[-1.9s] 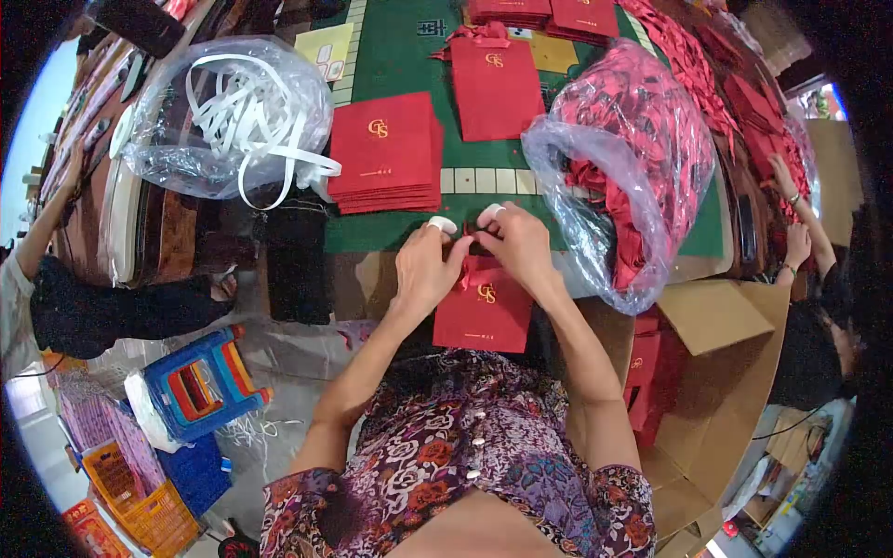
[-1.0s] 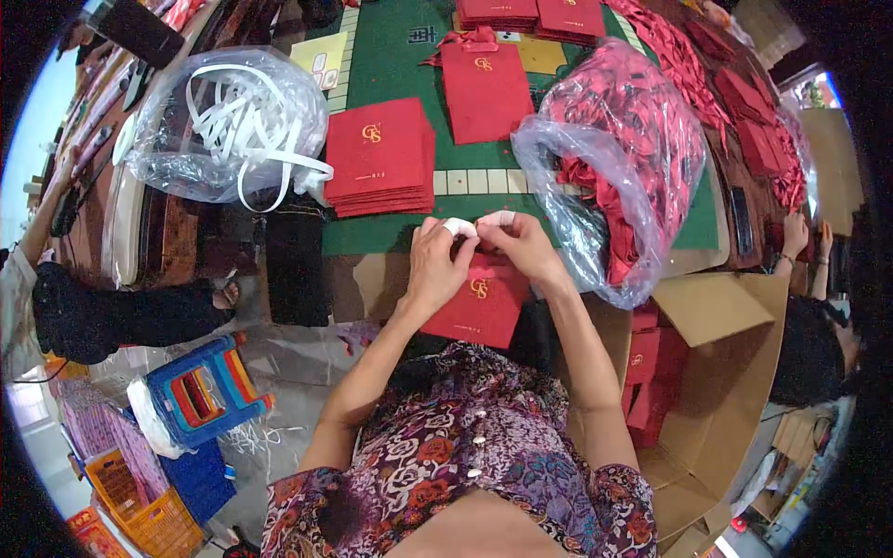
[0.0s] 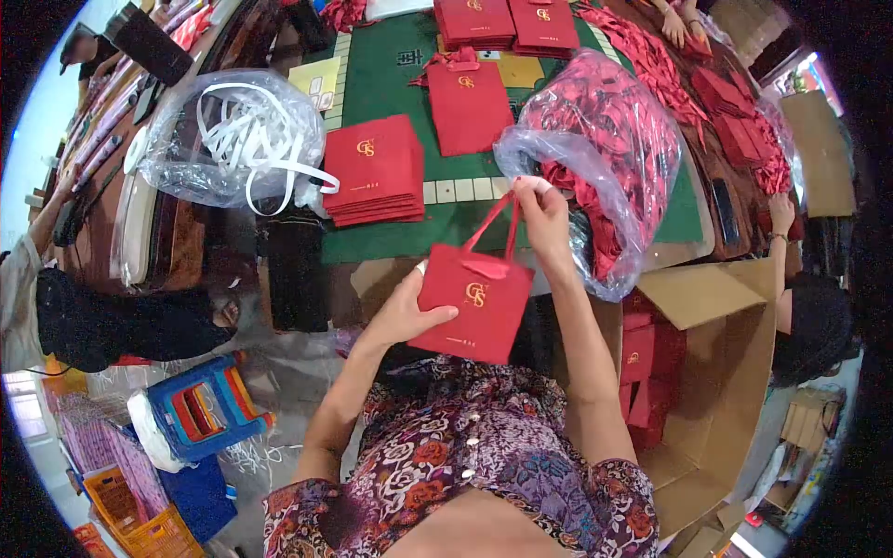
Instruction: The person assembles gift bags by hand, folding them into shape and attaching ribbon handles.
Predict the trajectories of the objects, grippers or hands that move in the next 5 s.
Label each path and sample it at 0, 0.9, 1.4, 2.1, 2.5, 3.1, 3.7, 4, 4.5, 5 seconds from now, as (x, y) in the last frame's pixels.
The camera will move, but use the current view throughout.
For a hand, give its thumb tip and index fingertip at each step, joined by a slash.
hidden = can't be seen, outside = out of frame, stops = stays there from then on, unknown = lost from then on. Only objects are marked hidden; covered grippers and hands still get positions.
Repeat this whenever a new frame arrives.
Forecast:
red paper gift bag with gold logo: (472, 303) (461, 270) (461, 264) (455, 273) (458, 280) (459, 286) (470, 268) (472, 271) stops
red satin ribbon: (498, 219) (496, 212) (496, 192) (486, 221) (480, 226) (479, 216) (489, 207) stops
left hand: (457, 309)/(449, 259) (482, 321)/(495, 274) (474, 314)/(483, 271) (404, 314)/(409, 268) (409, 296)/(443, 258) (444, 259)/(445, 251) (457, 261)/(431, 217) (476, 256)/(471, 220) (479, 254)/(478, 233) (477, 254)/(477, 236)
right hand: (520, 180)/(511, 183) (507, 179)/(506, 182) (524, 172)/(518, 170) (498, 253)/(498, 238) (504, 274)/(505, 258) (517, 239)/(518, 231) (559, 217)/(560, 207) (503, 279)/(502, 266) (503, 249)/(505, 247) (498, 251)/(504, 244)

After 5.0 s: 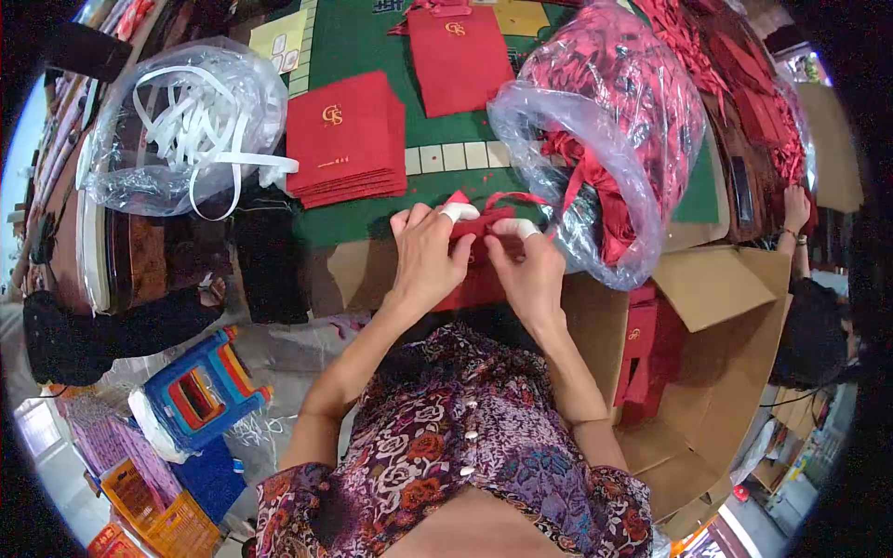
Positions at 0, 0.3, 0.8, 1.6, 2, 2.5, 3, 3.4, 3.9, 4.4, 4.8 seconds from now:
red paper gift bag with gold logo: (467, 261) (466, 264) (453, 267) (458, 267) (452, 268) (452, 268) (452, 268) (451, 266) (452, 272) (460, 268) (469, 267)
red satin ribbon: (558, 220) (560, 222) (498, 245) (503, 245) (479, 260) (464, 284) (491, 286) (470, 236) (453, 239) stops
left hand: (469, 238)/(470, 218) (473, 244)/(471, 224) (483, 263)/(482, 251) (482, 240)/(468, 221) (480, 268)/(467, 236) (452, 267)/(475, 263) (458, 303)/(470, 291) (426, 240)/(423, 213) (428, 241)/(431, 224) (424, 236)/(429, 230) (430, 244)/(435, 235)
right hand: (494, 236)/(502, 227) (496, 236)/(499, 226) (494, 243)/(496, 237) (537, 258)/(540, 247) (489, 228)/(488, 232) (486, 290)/(483, 277) (517, 337)/(513, 327) (461, 249)/(465, 240) (448, 249)/(454, 247) stops

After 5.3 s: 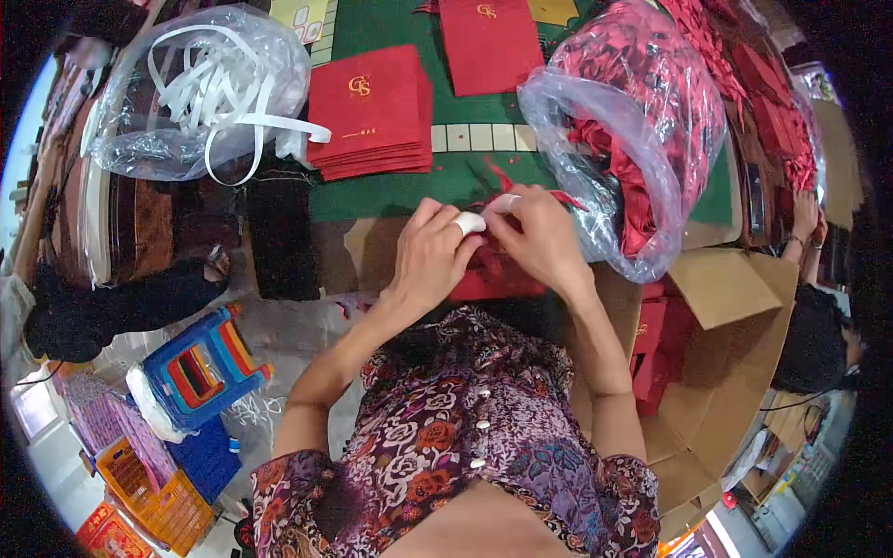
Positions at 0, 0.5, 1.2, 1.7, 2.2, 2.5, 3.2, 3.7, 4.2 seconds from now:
red paper gift bag with gold logo: (493, 255) (485, 259) (482, 261) (483, 263) (486, 258) (500, 258) (487, 284) (483, 62) (479, 13)
red satin ribbon: (488, 244) (500, 265) (489, 241) (490, 244) (492, 239) (503, 220) (508, 190) outside outside
left hand: (477, 241)/(473, 224) (474, 250)/(484, 242) (461, 203)/(450, 195) (479, 190)/(461, 185) (476, 194)/(471, 178) (482, 260)/(460, 207) (469, 286)/(458, 233) (427, 50)/(412, 27) (448, 4)/outside
right hand: (500, 208)/(499, 201) (482, 229)/(478, 231) (510, 168)/(514, 168) (496, 181)/(500, 178) (499, 176)/(493, 180) (519, 156)/(515, 167) (535, 143)/(529, 143) (572, 216)/(572, 205) (561, 222)/(563, 206)

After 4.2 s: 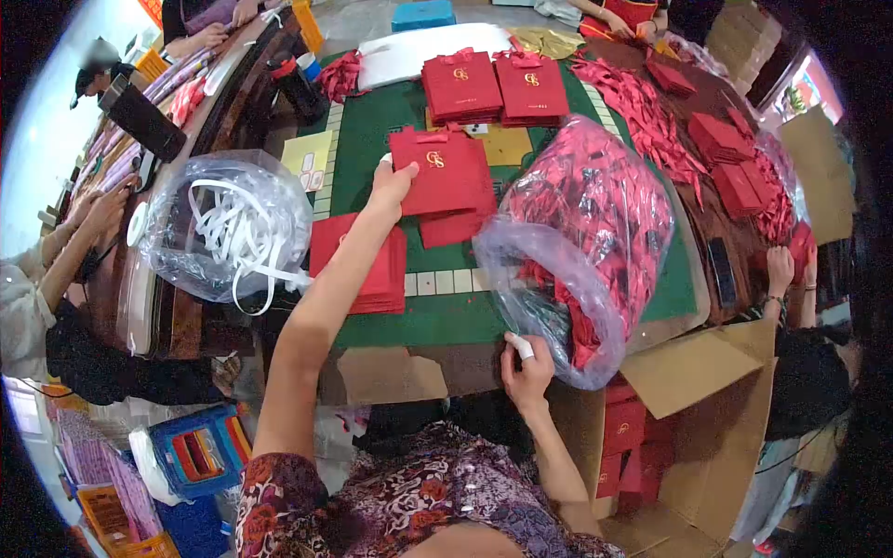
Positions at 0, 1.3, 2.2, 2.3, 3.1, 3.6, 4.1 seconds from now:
red paper gift bag with gold logo: (440, 170) (446, 190) stops
red paper gift bag with gold logo: (352, 254) (404, 315) (442, 361) (440, 364) (450, 363) stops
red satin ribbon: (433, 137) (441, 157) stops
red satin ribbon: hidden (533, 317) (514, 327) (498, 337) (480, 369) (464, 384) (459, 372)
left hand: (416, 163)/(411, 154) (416, 295)/(398, 274) (524, 322)/(518, 302) (506, 313)/(507, 297) (454, 340)/(449, 313) (459, 343)/(454, 321) (457, 345)/(456, 326)
right hand: (511, 347)/(511, 334) (517, 337)/(517, 333) (476, 390)/(469, 382) (474, 394)/(470, 386) (505, 342)/(516, 348) (490, 352)/(496, 356) (470, 346)/(474, 342)

